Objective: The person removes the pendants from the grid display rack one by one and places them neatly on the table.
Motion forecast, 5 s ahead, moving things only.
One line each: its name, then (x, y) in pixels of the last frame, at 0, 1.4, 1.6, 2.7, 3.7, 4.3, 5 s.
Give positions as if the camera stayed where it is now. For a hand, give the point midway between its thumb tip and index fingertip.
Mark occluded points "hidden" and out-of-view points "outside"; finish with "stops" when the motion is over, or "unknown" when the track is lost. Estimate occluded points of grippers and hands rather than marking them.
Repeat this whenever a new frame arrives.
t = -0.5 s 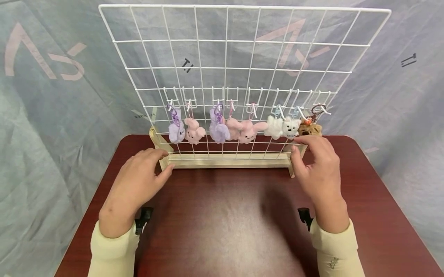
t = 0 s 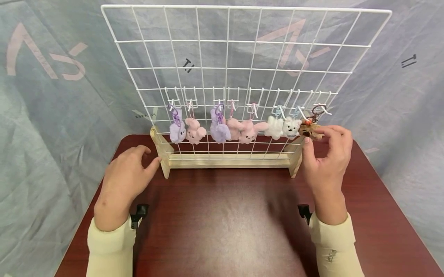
brown plush animal keychain: (309, 130) (311, 130) (311, 130) (306, 132) (302, 132) (295, 135) (285, 155)
left hand: (153, 155) (157, 137) (159, 139) (164, 146) (164, 149) stops
right hand: (315, 134) (311, 123) (309, 123) (310, 124) (316, 126) (308, 131) (291, 144)

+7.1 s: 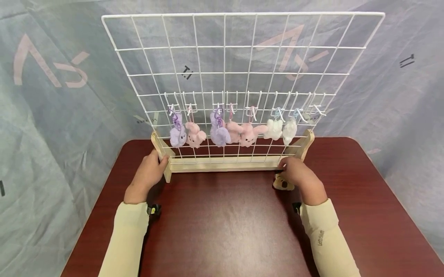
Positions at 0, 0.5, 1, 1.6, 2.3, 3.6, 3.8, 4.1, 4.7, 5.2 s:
white plush bear keychain: (289, 132) (289, 132) (289, 132) (287, 132) (290, 142) (289, 152) (288, 152) (285, 153) (282, 157) (278, 162)
right hand: (282, 171) (285, 149) (292, 127) (292, 123) (297, 129) (289, 140) (285, 143) (278, 144) (276, 141) (272, 149)

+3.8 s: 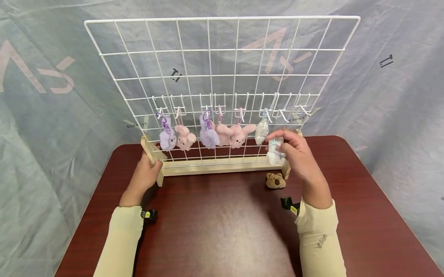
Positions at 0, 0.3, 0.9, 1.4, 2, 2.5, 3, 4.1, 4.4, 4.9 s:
white plush bear keychain: (276, 152) (274, 153) (272, 157) (268, 162) (267, 169) (268, 170) (269, 171) (263, 178) stops
right hand: (274, 143) (267, 144) (265, 141) (262, 149) (262, 155) (264, 157) (265, 157) (259, 165) (259, 167) (259, 169)

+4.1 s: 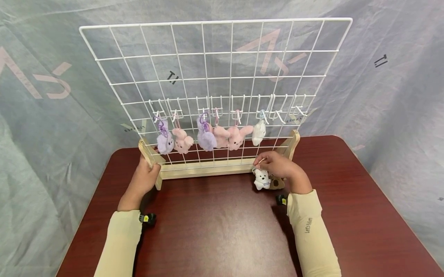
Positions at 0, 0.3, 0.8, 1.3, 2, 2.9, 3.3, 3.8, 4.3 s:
white plush bear keychain: (259, 133) (259, 133) (259, 133) (259, 133) (259, 133) (259, 133) (259, 132) (262, 135) (267, 143)
right hand: (258, 166) (258, 168) (258, 170) (261, 168) (271, 175) (254, 147) (257, 140) stops

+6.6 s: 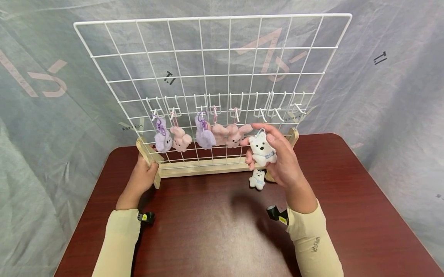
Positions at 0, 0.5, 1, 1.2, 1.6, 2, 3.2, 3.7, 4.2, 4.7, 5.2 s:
white plush bear keychain: (262, 148) (255, 150) (252, 151) (250, 151) (247, 155) (245, 160) (239, 168) (238, 170) (238, 172) (239, 175) (239, 178)
right hand: (261, 131) (253, 134) (247, 140) (246, 142) (240, 146) (235, 151) (236, 156) (240, 161) (241, 164) (242, 167) (243, 170)

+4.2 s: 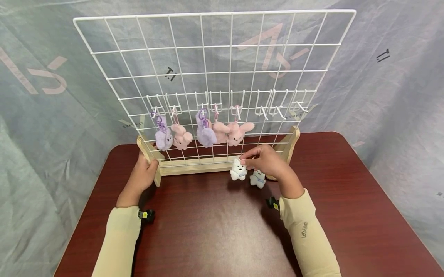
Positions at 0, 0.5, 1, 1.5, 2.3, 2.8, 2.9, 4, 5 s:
right hand: (242, 162) (243, 165) (244, 168) (244, 168) (248, 168) (242, 157) (237, 153) (237, 147) (235, 138)

